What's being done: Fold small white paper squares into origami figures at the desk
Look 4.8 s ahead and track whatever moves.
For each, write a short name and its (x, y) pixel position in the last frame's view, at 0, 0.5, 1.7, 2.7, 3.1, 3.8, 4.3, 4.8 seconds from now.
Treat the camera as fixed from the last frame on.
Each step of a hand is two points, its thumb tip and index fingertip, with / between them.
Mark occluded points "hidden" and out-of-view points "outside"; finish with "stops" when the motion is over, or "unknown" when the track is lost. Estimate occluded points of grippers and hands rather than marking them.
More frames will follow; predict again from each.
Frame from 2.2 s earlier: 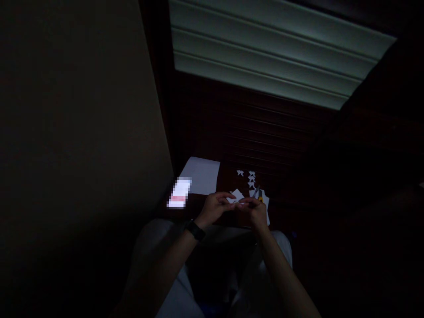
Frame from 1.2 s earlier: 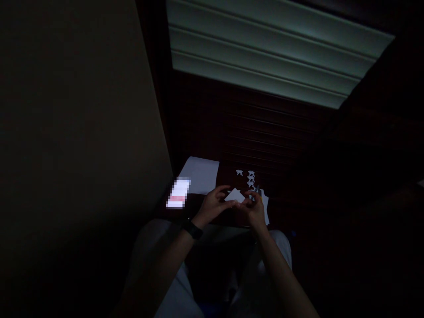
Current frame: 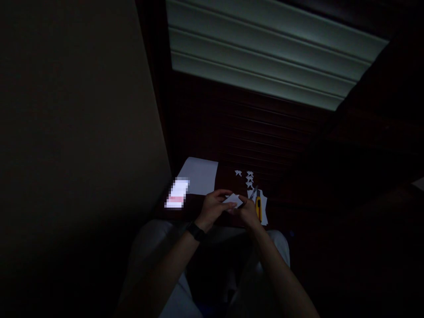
left hand: (236, 204)/(232, 194) (235, 206)/(232, 194) (232, 213)/(230, 196) (232, 204)/(231, 197) (233, 207)/(232, 196) (234, 209)/(231, 199) (235, 209)/(232, 201) (235, 204)/(231, 197)
right hand: (230, 209)/(230, 199) (230, 210)/(229, 199) (230, 206)/(232, 204) (235, 215)/(233, 209) (239, 212)/(237, 207) (237, 214)/(236, 209) (237, 213)/(236, 210) (238, 204)/(239, 204)

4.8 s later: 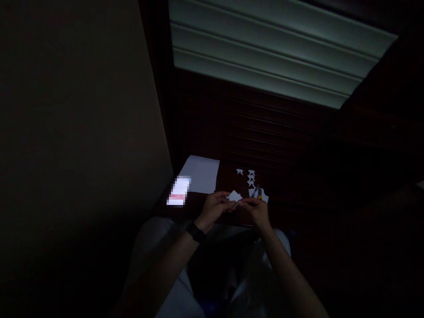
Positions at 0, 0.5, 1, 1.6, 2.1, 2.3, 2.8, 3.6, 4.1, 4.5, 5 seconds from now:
right hand: (240, 202)/(241, 202) (240, 202)/(240, 202) (241, 201)/(242, 199) (242, 200)/(246, 202) (243, 198)/(247, 199) (245, 198)/(249, 199) (245, 199)/(249, 194) (241, 200)/(245, 194) stops

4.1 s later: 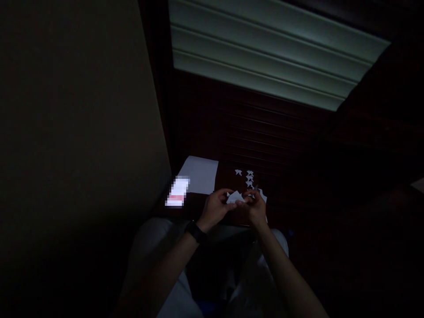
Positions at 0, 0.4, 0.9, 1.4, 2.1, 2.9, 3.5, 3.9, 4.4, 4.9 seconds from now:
partly folded white origami paper: (235, 198) (233, 196) (232, 199) (231, 198) (234, 196) (235, 207) (238, 202) (238, 202) (239, 199) (236, 203)
left hand: (237, 206)/(235, 193) (237, 205)/(233, 189) (236, 206)/(232, 189) (236, 206)/(232, 191) (232, 200)/(228, 189) (235, 202)/(239, 197) (231, 193)/(234, 196) (234, 198)/(236, 207) (235, 200)/(238, 209) (231, 203)/(232, 215)
right hand: (239, 202)/(245, 196) (241, 200)/(242, 192) (240, 202)/(243, 195) (240, 202)/(245, 197) (240, 205)/(244, 204) (244, 217)/(240, 207) (245, 203)/(243, 200) (245, 209)/(240, 203) (243, 202)/(242, 202) (240, 205)/(240, 206)

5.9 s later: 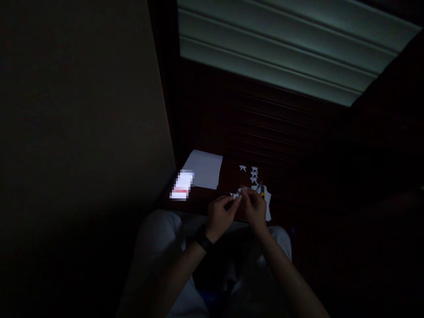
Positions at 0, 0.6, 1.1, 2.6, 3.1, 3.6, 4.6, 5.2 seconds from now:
left hand: (239, 200)/(240, 202) (235, 196)/(238, 200) (235, 197)/(237, 200) (234, 198)/(234, 203) (235, 200)/(235, 204) (234, 200)/(233, 205) (234, 196)/(230, 187) (233, 197)/(229, 187)
right hand: (245, 192)/(242, 193) (245, 194)/(245, 195) (245, 193)/(244, 196) (244, 192)/(251, 184) (242, 199)/(245, 187) stops

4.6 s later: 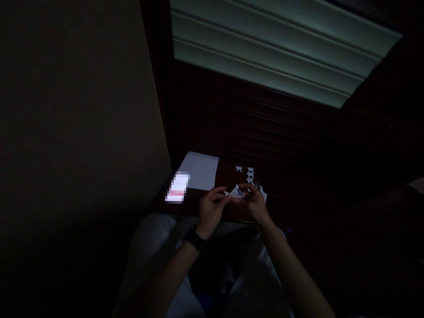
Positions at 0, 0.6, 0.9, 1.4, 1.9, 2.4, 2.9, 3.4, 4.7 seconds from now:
partly folded white origami paper: (235, 193) (233, 195) (233, 199) (234, 201) (236, 201) (236, 201) (235, 200) (232, 198) (235, 200)
left hand: (230, 197)/(226, 188) (229, 198)/(225, 188) (231, 201)/(227, 190) (232, 202)/(229, 193) (233, 202)/(231, 194) (232, 201)/(230, 194) (236, 203)/(234, 198) (232, 200)/(229, 198) (231, 192)/(236, 191)
right hand: (235, 200)/(240, 188) (236, 201)/(240, 189) (243, 196)/(241, 190) (237, 202)/(236, 193) (240, 200)/(241, 192) (240, 197)/(241, 192) (239, 197)/(241, 192) (237, 199)/(239, 190) (241, 195)/(241, 190)

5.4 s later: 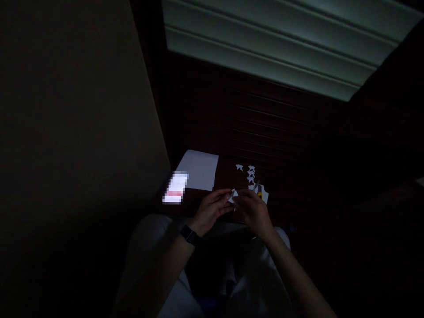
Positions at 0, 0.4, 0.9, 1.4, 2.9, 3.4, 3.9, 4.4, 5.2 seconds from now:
right hand: (240, 204)/(233, 199) (239, 208)/(230, 199) (237, 207)/(230, 201) (235, 207)/(233, 204) (235, 202)/(233, 198) (237, 202)/(234, 201) (236, 203)/(236, 204) (240, 197)/(240, 191) (238, 199)/(237, 197)

